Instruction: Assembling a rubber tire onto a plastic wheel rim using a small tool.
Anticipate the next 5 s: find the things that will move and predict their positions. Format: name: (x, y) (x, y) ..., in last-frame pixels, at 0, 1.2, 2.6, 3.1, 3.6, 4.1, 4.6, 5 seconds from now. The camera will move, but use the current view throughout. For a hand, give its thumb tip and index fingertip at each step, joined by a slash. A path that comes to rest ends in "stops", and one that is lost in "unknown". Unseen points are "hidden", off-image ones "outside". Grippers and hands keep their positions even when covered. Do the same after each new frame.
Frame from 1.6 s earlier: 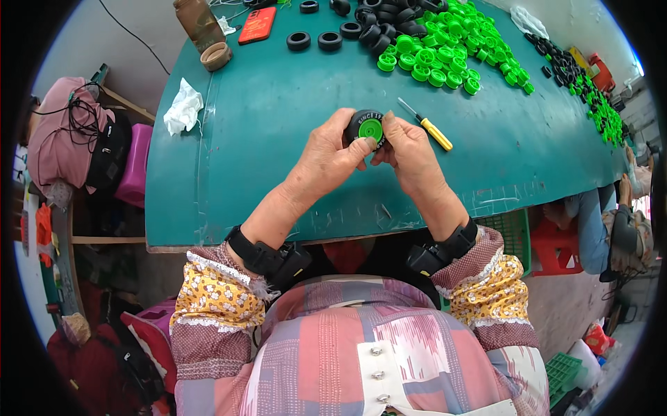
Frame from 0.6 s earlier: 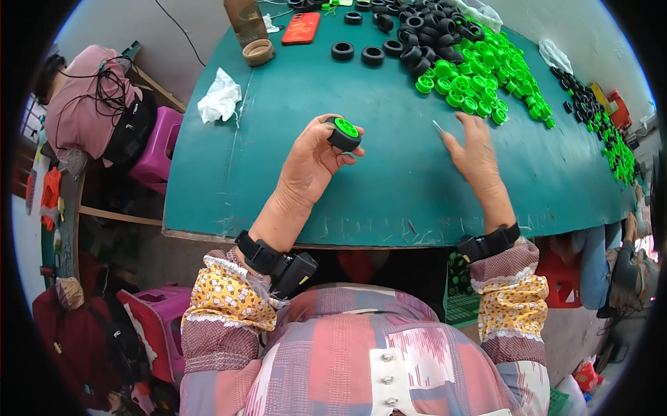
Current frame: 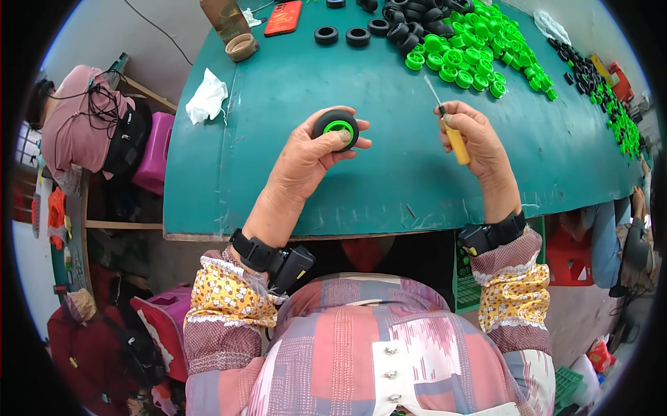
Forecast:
black toy wheel with green rim: (336, 130) (349, 130) (356, 150) (364, 140) (363, 153) (378, 152) stops
yellow-handled screwdriver: (449, 123) (404, 165) (375, 158) (391, 155) (384, 162) (396, 159) (400, 162) (399, 165)
left hand: (345, 130)/(351, 113) (375, 146)/(369, 115) (368, 157)/(372, 131) (381, 148)/(379, 121) (372, 157)/(373, 134) (389, 157)/(387, 131) (384, 160)/(388, 130) (392, 164)/(391, 136)
right hand: (446, 119)/(435, 113) (396, 157)/(380, 142) (402, 181)/(384, 153) (394, 167)/(391, 143) (389, 169)/(381, 139) (402, 165)/(397, 129) (403, 169)/(401, 135) (402, 171)/(401, 138)

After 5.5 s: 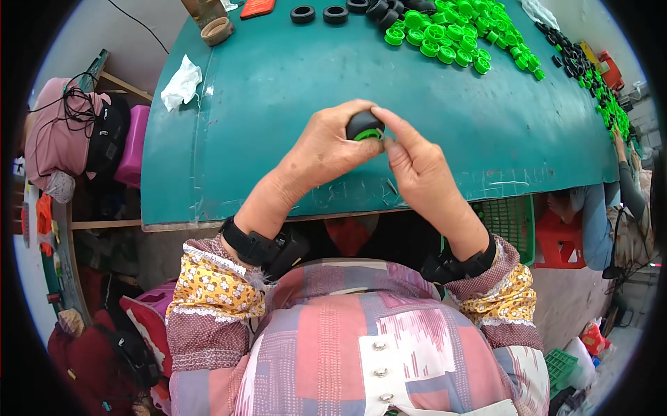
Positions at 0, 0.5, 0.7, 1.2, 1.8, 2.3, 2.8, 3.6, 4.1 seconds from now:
black toy wheel with green rim: (365, 127) (361, 136) (358, 128) (361, 130) (360, 135) (360, 138) (363, 128) (363, 125) (343, 125)
yellow-handled screwdriver: (384, 141) (374, 148) (380, 132) (376, 142) (373, 147) (376, 150) (380, 136) (376, 135) (359, 134)
left hand: (377, 146)/(377, 122) (367, 149)/(368, 127) (373, 139)/(369, 113) (369, 143)/(369, 122) (365, 147)/(367, 125) (374, 149)/(369, 134) (379, 136)/(373, 115) (374, 134)/(370, 123) (336, 130)/(336, 113)
right hand: (386, 146)/(380, 111) (379, 153)/(369, 117) (384, 141)/(377, 106) (382, 148)/(375, 115) (379, 150)/(373, 119) (381, 156)/(374, 120) (384, 145)/(379, 109) (379, 145)/(378, 110) (370, 146)/(366, 125)

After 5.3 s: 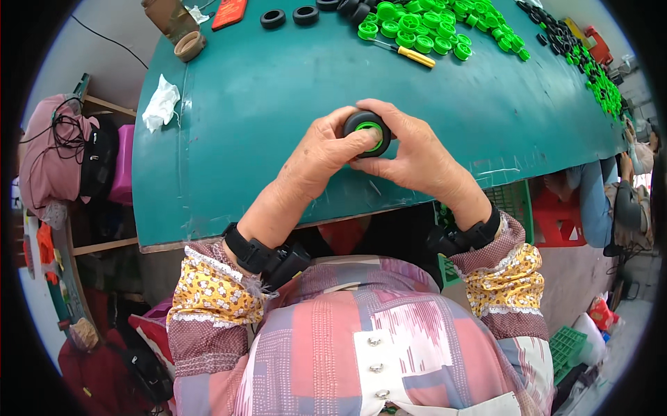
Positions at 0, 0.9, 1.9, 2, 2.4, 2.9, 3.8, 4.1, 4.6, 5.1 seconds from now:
black toy wheel with green rim: (367, 134) (368, 149) (342, 159) (342, 159) (341, 162) (351, 159) (358, 166) (347, 162) (352, 154) (349, 146)
left hand: (374, 133)/(373, 121) (384, 147)/(383, 134) (344, 168)/(344, 147) (344, 167)/(345, 146) (336, 164)/(339, 143) (351, 156)/(349, 136) (363, 170)/(372, 169) (350, 160)/(362, 169) (349, 149)/(356, 153) (349, 164)/(354, 157)
right hand: (361, 163)/(362, 108) (363, 168)/(368, 123) (354, 160)/(342, 145) (354, 161)/(342, 142) (350, 165)/(337, 135) (356, 164)/(352, 139) (345, 189)/(342, 145) (339, 193)/(334, 138) (334, 175)/(348, 136) (339, 167)/(349, 134)

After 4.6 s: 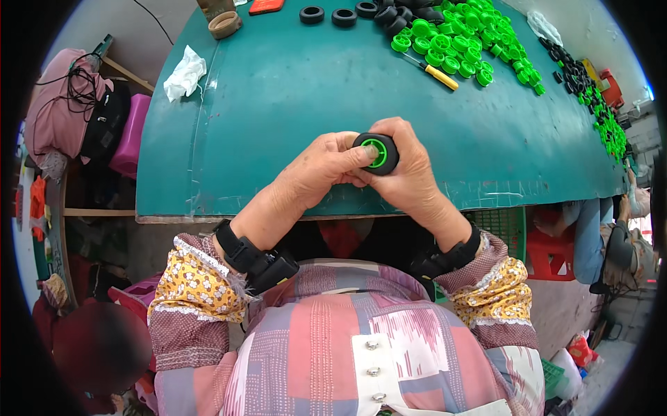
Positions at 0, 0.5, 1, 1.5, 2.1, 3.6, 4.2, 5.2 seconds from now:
left hand: (374, 148)/(378, 154) (373, 162)/(375, 158) (365, 155)/(366, 158) (356, 143)/(364, 150) (367, 164)/(371, 161) (372, 153)/(370, 159) (372, 150)/(376, 152) (371, 154)/(375, 140)
right hand: (354, 172)/(374, 137) (360, 165)/(375, 135) (366, 173)/(370, 129) (366, 170)/(375, 131) (355, 181)/(356, 124) (357, 175)/(371, 136) (361, 176)/(376, 141) (374, 176)/(385, 130)

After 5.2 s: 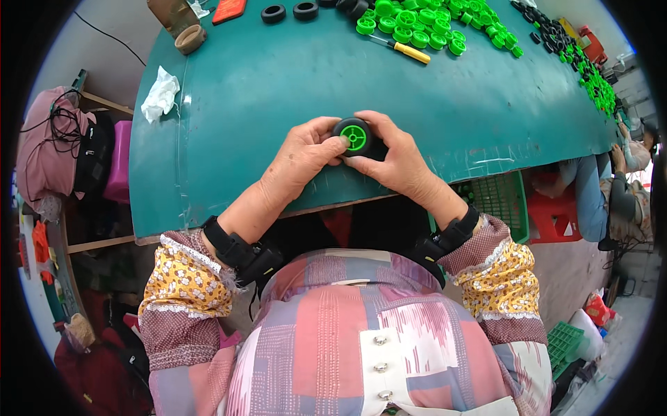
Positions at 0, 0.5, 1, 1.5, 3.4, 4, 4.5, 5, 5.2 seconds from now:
black toy wheel with green rim: (353, 137) (379, 118) (398, 118) (368, 116) (349, 135) (354, 144) (349, 128) (352, 134) (351, 134)
left hand: (347, 139)/(350, 125) (371, 114)/(374, 115) (396, 121)/(397, 97) (348, 112)/(362, 110) (344, 125)/(362, 116) (354, 147)/(363, 125) (365, 155)/(354, 112) (358, 157)/(346, 114) (357, 163)/(346, 114)
right hand: (355, 161)/(358, 114) (384, 142)/(381, 99) (392, 151)/(405, 92) (362, 144)/(377, 92) (364, 127)/(350, 134) (359, 139)/(343, 145) (364, 125)/(341, 128) (376, 108)/(342, 124) (371, 114)/(342, 123)

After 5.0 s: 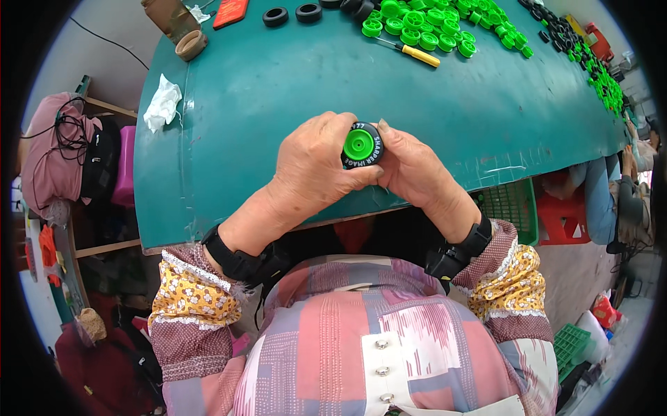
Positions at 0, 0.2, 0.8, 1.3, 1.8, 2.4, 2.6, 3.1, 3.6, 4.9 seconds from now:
black toy wheel with green rim: (361, 146) (360, 145) (523, 210) hidden hidden hidden hidden hidden hidden hidden
black rubber tire: (275, 17) (275, 17) (275, 17) (275, 17) (277, 19) (284, 40) (289, 86) (320, 142) (355, 104) (338, 90)
green plastic wheel rim: (467, 49) (467, 49) (467, 49) (467, 49) (467, 49) (467, 49) (466, 48) (432, 110) (399, 131) (352, 79)
left hand: (366, 169)/(353, 125) (366, 174)/(354, 124) (292, 155)/(284, 106) (292, 146)/(284, 102) (290, 31)/(271, 11) (289, 55)/(280, 33) (293, 107)/(286, 75) (320, 158)/(314, 117) (346, 110)/(347, 94) (330, 51)/(359, 78)
right hand: (385, 118)/(349, 134) (380, 124)/(350, 133) (518, 214)/(528, 197) (492, 134)/(501, 112) (478, 124)/(486, 105) (473, 91)/(483, 80) (462, 57)/(476, 55) (433, 123)/(440, 98) (394, 131)/(388, 120) (354, 82)/(353, 73)

